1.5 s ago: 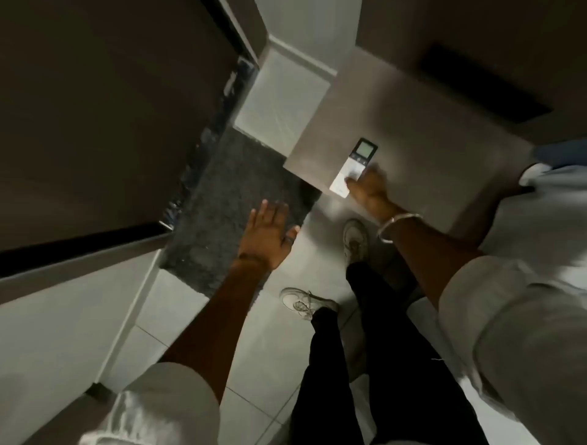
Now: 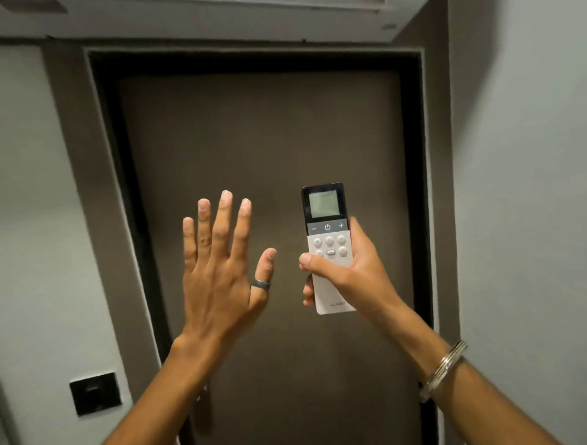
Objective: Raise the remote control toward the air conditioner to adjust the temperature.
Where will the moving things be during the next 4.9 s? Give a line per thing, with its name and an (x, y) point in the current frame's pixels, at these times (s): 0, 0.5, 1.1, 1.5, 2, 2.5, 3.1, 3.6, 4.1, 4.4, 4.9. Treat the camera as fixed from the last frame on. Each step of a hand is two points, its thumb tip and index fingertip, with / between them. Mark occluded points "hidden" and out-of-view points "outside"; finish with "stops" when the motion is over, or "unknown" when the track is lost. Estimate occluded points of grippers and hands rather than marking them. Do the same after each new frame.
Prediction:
white air conditioner remote: (329, 249) (306, 234) (302, 227) (306, 230) (305, 236) (309, 237) (311, 237) (315, 238) stops
left hand: (264, 247)/(234, 200) (239, 233)/(205, 184) (226, 229)/(191, 180) (227, 230)/(190, 181) (233, 235)/(196, 183) (236, 237)/(198, 184) (241, 235)/(203, 183) stops
right hand: (302, 259)/(318, 234) (301, 227)/(289, 215) (291, 220)/(284, 205) (297, 222)/(291, 211) (298, 226)/(291, 214) (300, 228)/(292, 214) (303, 228)/(295, 213) (296, 214)/(300, 220) (299, 216)/(300, 227) (300, 217)/(303, 231) (300, 215)/(305, 228)

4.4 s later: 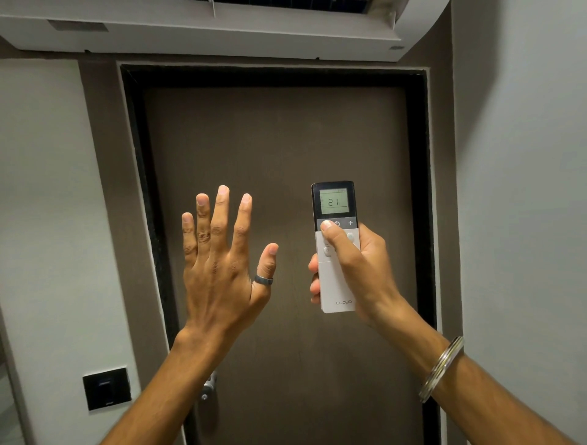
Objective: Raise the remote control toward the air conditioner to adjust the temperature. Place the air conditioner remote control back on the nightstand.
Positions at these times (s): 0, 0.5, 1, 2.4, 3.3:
white air conditioner remote: (336, 247) (339, 243) (342, 244) (338, 239) outside
left hand: (271, 241)/(240, 194) (272, 239)/(240, 192) (275, 240)/(243, 192) (269, 240)/(237, 192) outside
right hand: (323, 223)/(324, 235) (324, 220)/(327, 233) (326, 219)/(330, 234) (319, 214)/(323, 226) outside

